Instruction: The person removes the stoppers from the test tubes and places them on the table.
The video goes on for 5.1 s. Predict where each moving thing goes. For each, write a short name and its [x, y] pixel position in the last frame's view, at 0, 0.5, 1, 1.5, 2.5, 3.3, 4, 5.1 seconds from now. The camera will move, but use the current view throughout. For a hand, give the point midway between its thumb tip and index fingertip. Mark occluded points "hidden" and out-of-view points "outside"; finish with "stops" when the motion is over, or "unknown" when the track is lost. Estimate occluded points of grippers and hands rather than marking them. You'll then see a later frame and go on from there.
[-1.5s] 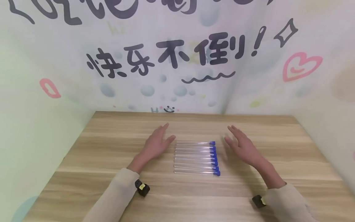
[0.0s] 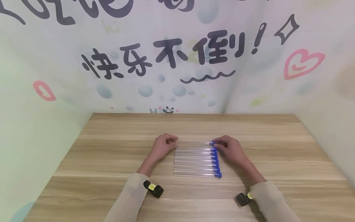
clear test tube: [194, 144] [194, 141] [194, 136] stops
blue stopper: [212, 144] [212, 141] [213, 135] [213, 134] [215, 133] [214, 133] [214, 134] [219, 136]
left hand: [176, 141] [177, 140] [178, 136] [179, 134] [180, 137] [180, 136] [177, 134] [180, 134]
right hand: [213, 143] [213, 141] [213, 136] [210, 134] [213, 134] [213, 133] [214, 134] [217, 136]

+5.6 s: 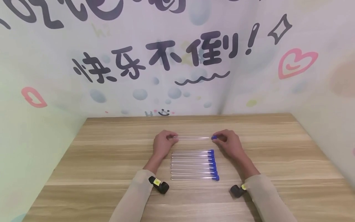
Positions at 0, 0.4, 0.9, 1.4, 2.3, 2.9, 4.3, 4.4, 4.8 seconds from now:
clear test tube: [191, 152] [191, 152] [191, 152] [191, 152] [191, 152] [192, 152] [192, 141] stops
blue stopper: [211, 151] [211, 151] [211, 151] [211, 151] [211, 151] [211, 151] [211, 140] stops
left hand: [177, 137] [177, 137] [178, 136] [175, 136] [174, 147] [174, 149] [175, 142] stops
right hand: [213, 138] [213, 137] [213, 137] [213, 137] [215, 145] [213, 150] [210, 141] stops

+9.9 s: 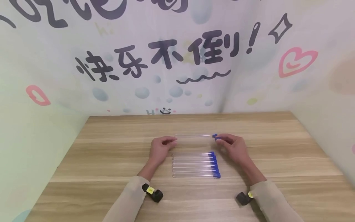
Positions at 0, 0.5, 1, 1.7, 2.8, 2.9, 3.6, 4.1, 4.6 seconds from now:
left hand: [177, 141] [176, 140] [177, 141] [178, 143] [178, 142] [178, 142] [177, 141] [175, 145] [176, 151]
right hand: [217, 139] [218, 140] [216, 142] [216, 141] [216, 141] [216, 141] [218, 138] [214, 147] [212, 150]

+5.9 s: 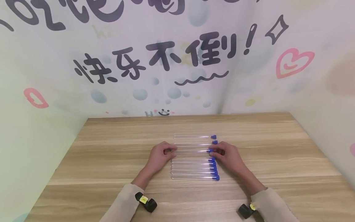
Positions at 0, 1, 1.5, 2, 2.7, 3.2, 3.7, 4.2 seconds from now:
blue stopper: [210, 150] [214, 146] [215, 145] [215, 144] [215, 144] [215, 144] [213, 147] [213, 149]
right hand: [209, 151] [212, 147] [212, 146] [213, 146] [213, 145] [213, 145] [211, 148] [211, 150]

